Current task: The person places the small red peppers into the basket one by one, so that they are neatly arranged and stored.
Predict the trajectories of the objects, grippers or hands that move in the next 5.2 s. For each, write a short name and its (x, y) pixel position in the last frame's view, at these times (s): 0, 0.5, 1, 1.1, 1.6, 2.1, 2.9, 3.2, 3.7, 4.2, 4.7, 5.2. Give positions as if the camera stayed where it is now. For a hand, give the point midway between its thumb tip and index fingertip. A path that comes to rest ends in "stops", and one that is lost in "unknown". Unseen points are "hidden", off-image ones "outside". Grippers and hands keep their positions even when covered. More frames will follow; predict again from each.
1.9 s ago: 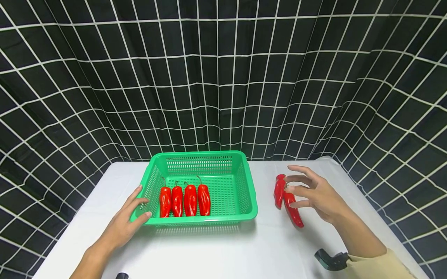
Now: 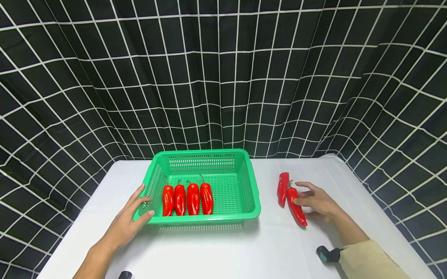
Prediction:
long red pepper: (296, 207) (294, 207) (295, 205) (296, 204) (299, 201) (298, 199) (295, 198) (290, 198) (278, 195) (264, 191) (252, 189) (239, 188)
right hand: (299, 193) (296, 196) (299, 195) (300, 194) (304, 189) (303, 186) (300, 181) (295, 181) (282, 178) (269, 174) (256, 172) (244, 173)

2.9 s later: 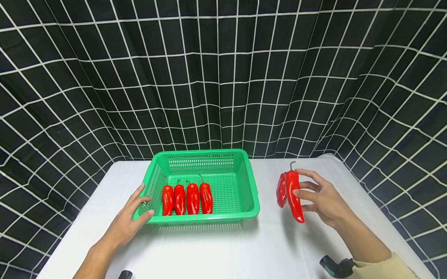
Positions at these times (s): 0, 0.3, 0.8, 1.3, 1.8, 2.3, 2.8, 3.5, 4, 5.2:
long red pepper: (294, 196) (289, 196) (277, 192) (263, 189) (251, 187) (239, 187) (227, 186) (219, 190) (219, 195) (225, 199)
right hand: (299, 180) (294, 179) (281, 176) (268, 173) (255, 172) (243, 173) (231, 173) (222, 179) (221, 185) (221, 183)

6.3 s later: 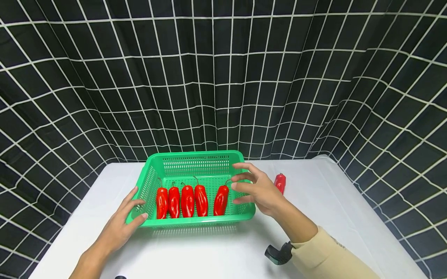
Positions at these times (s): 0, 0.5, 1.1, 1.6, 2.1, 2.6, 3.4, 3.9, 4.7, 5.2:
right hand: (237, 175) (253, 172) (274, 169) (287, 166) (295, 167) (296, 170) (291, 174) (286, 178) (283, 181) (288, 181)

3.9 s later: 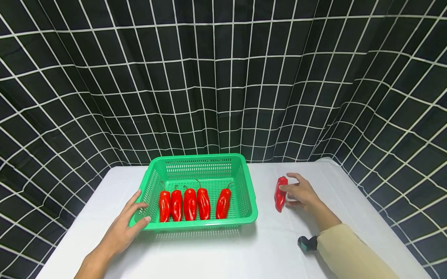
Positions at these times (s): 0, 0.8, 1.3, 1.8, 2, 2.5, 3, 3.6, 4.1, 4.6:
plump red pepper: (281, 194) (281, 194) (286, 194) (285, 192) (284, 191) (277, 189) (259, 185) (245, 185) (230, 187) (220, 193)
right hand: (288, 181) (286, 184) (291, 183) (291, 179) (290, 178) (284, 174) (268, 168) (254, 168) (240, 171) (228, 177)

